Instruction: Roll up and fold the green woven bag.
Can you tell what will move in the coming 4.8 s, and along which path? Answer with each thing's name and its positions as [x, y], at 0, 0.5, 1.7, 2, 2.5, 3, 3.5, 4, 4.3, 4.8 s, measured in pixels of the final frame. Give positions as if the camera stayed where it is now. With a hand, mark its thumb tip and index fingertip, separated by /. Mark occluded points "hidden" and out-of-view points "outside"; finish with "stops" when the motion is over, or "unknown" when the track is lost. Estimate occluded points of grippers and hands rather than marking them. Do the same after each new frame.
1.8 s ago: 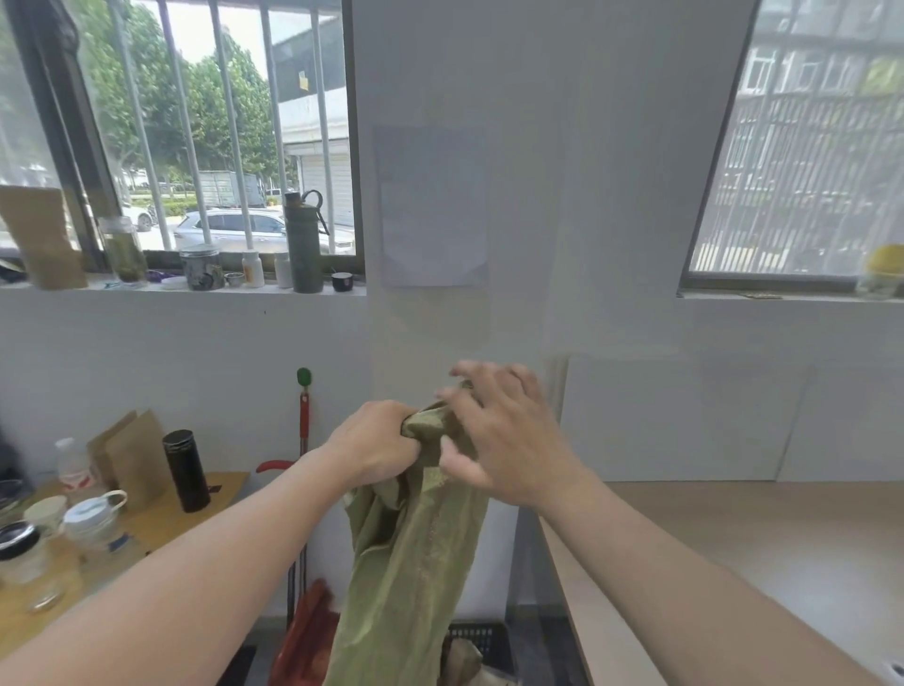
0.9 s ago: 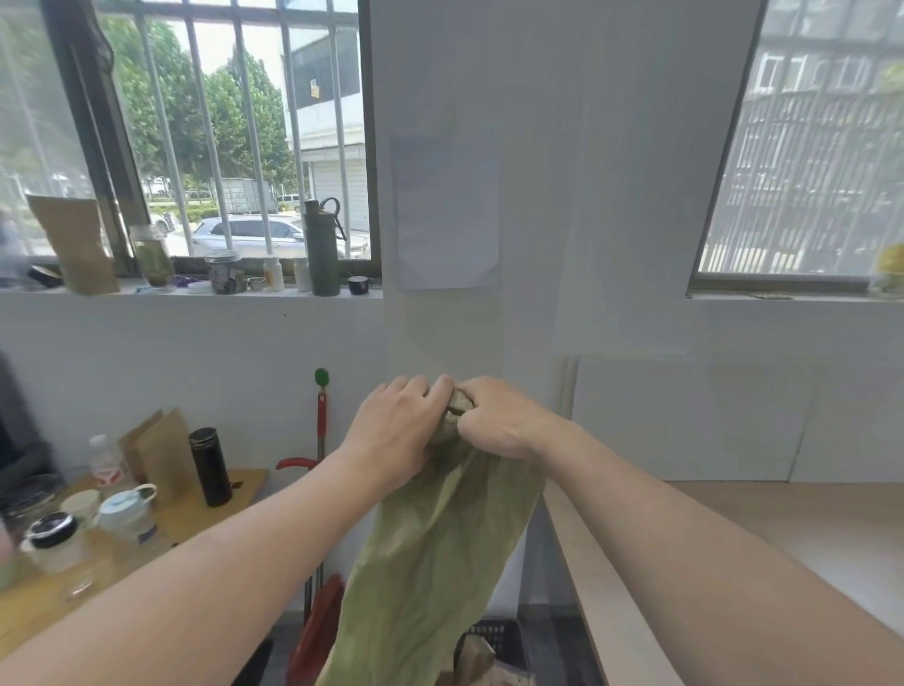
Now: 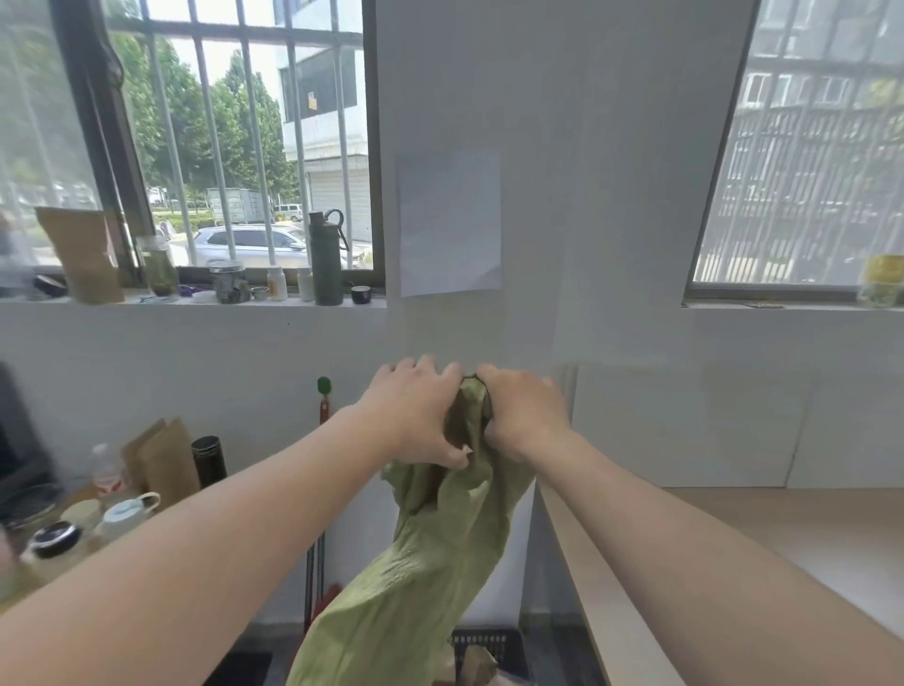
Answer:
green woven bag: [424, 537] [403, 542] [429, 510] [428, 519] [430, 516] [447, 497] [447, 532] [460, 529] [455, 505] [446, 537]
left hand: [463, 460]/[454, 385] [436, 401]/[443, 369] [434, 416]/[453, 391] [460, 388]/[454, 393] [460, 385]/[463, 400] [493, 447]/[469, 387] [464, 427]/[466, 413] [473, 434]/[485, 418] [508, 473]/[480, 398] [458, 425]/[463, 410]
right hand: [496, 417]/[481, 394] [457, 418]/[473, 361] [490, 402]/[488, 407] [495, 407]/[493, 363] [518, 375]/[504, 363] [494, 386]/[487, 387] [507, 424]/[497, 400] [522, 381]/[504, 380] [512, 394]/[500, 398] [513, 432]/[496, 388]

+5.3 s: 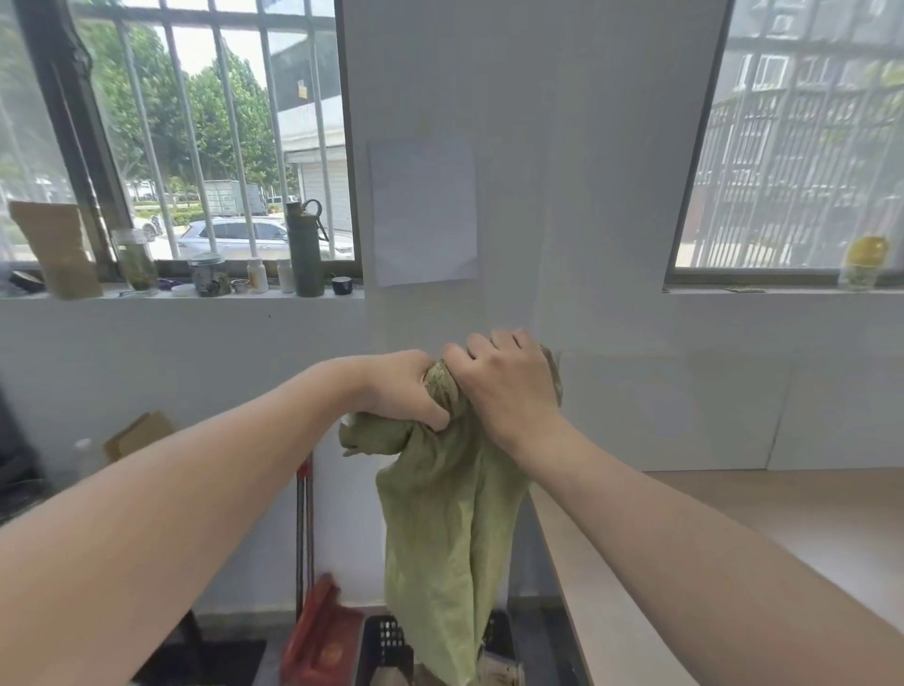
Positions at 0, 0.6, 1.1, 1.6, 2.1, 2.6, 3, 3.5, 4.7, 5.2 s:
green woven bag: [452, 495] [416, 503] [441, 476] [440, 461] [441, 472] [448, 447] [439, 463] [443, 440] [451, 451] [446, 434]
left hand: [444, 425]/[441, 412] [424, 412]/[437, 385] [443, 411]/[434, 410] [430, 394]/[439, 361] [437, 388]/[424, 388] [442, 425]/[452, 342] [425, 399]/[435, 385] [436, 408]/[441, 406] [436, 380]/[432, 373] [459, 410]/[449, 377]
right hand: [494, 374]/[477, 377] [469, 417]/[456, 396] [488, 350]/[476, 350] [472, 400]/[466, 394] [497, 372]/[476, 334] [478, 390]/[470, 381] [467, 412]/[462, 385] [501, 379]/[487, 361] [466, 422]/[470, 341] [493, 381]/[484, 374]

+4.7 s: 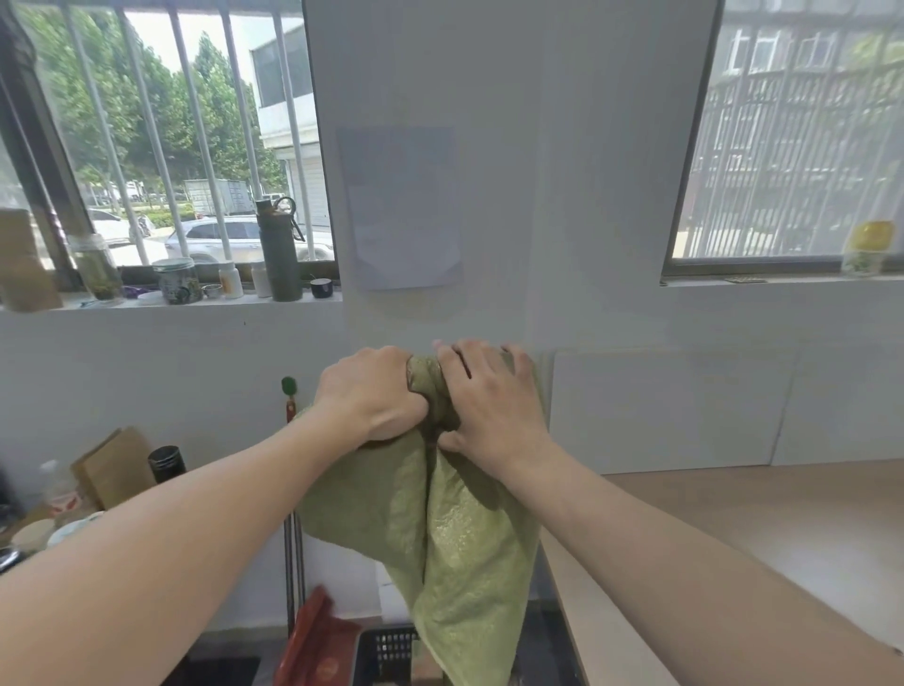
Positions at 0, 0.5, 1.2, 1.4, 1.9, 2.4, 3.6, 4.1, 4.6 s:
green woven bag: [431, 481] [423, 462] [417, 474] [418, 456] [406, 454] [418, 457] [429, 425] [400, 434] [324, 481]
left hand: [412, 401]/[408, 392] [437, 435]/[427, 395] [399, 416]/[395, 384] [402, 404]/[399, 389] [432, 461]/[416, 408] [401, 427]/[410, 396] [398, 421]/[403, 394] [385, 449]/[381, 442] [306, 487]/[304, 473]
right hand: [448, 445]/[450, 353] [477, 397]/[467, 391] [437, 441]/[439, 373] [446, 441]/[448, 344] [458, 418]/[458, 406] [442, 454]/[442, 422] [440, 443]/[446, 413] [452, 433]/[436, 409] [345, 504]/[356, 462]

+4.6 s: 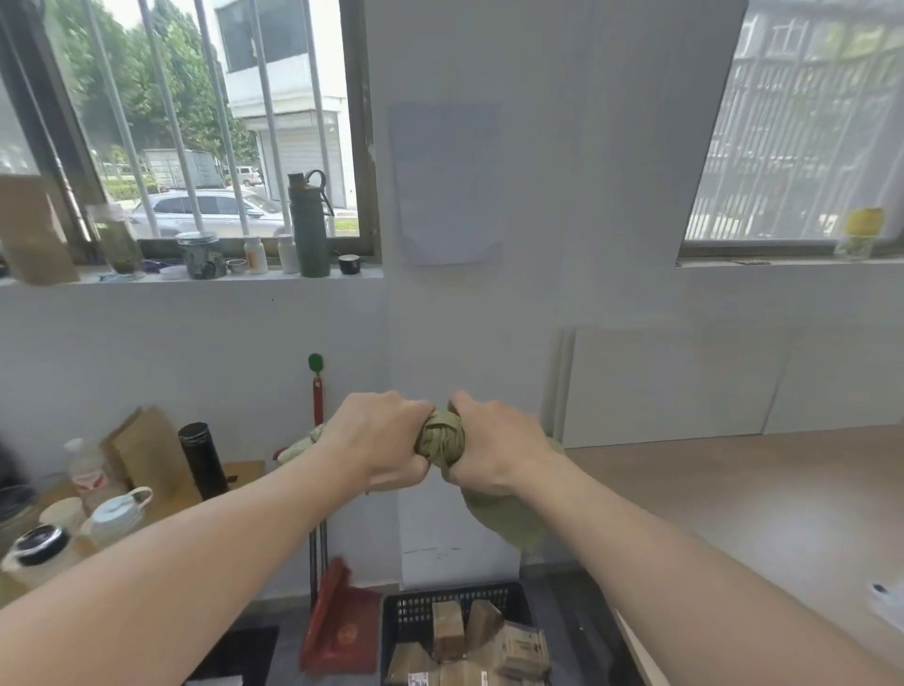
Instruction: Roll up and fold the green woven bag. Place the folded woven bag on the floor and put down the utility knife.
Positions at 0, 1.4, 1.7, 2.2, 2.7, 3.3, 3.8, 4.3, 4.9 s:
green woven bag: [442, 441] outside outside outside outside outside outside stops
left hand: [416, 449]/[411, 437] outside outside outside outside outside outside outside outside
right hand: [451, 464]/[457, 426] outside outside outside outside outside outside outside outside

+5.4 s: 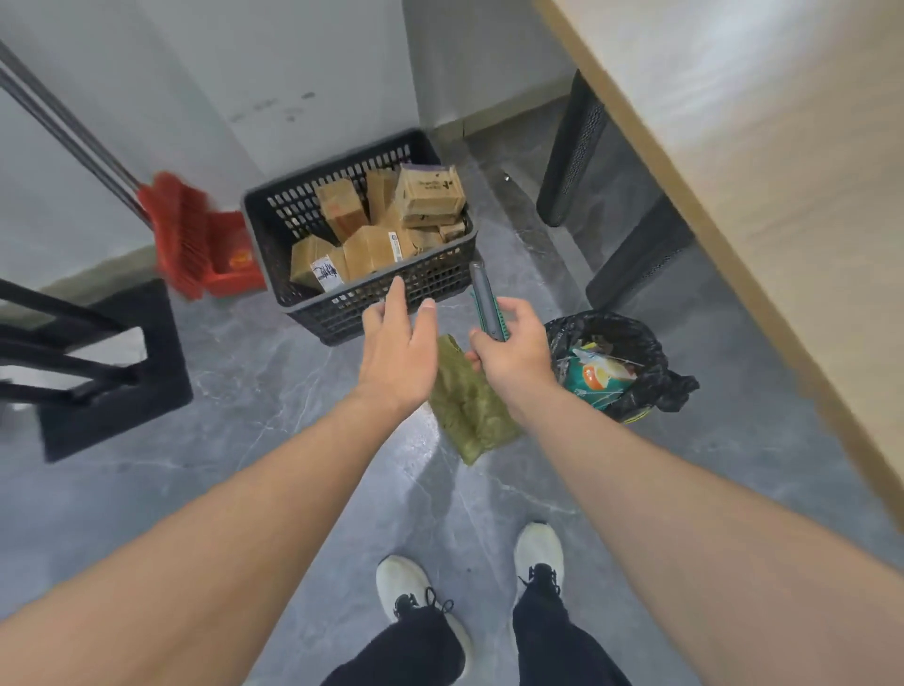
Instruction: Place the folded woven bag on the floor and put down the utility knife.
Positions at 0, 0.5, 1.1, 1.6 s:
black and green utility knife: [490, 310] [563, 83] outside [652, 30]
left hand: [423, 297]/[395, 272] outside outside outside
right hand: [477, 332]/[489, 303] [597, 52]/[603, 1] outside outside

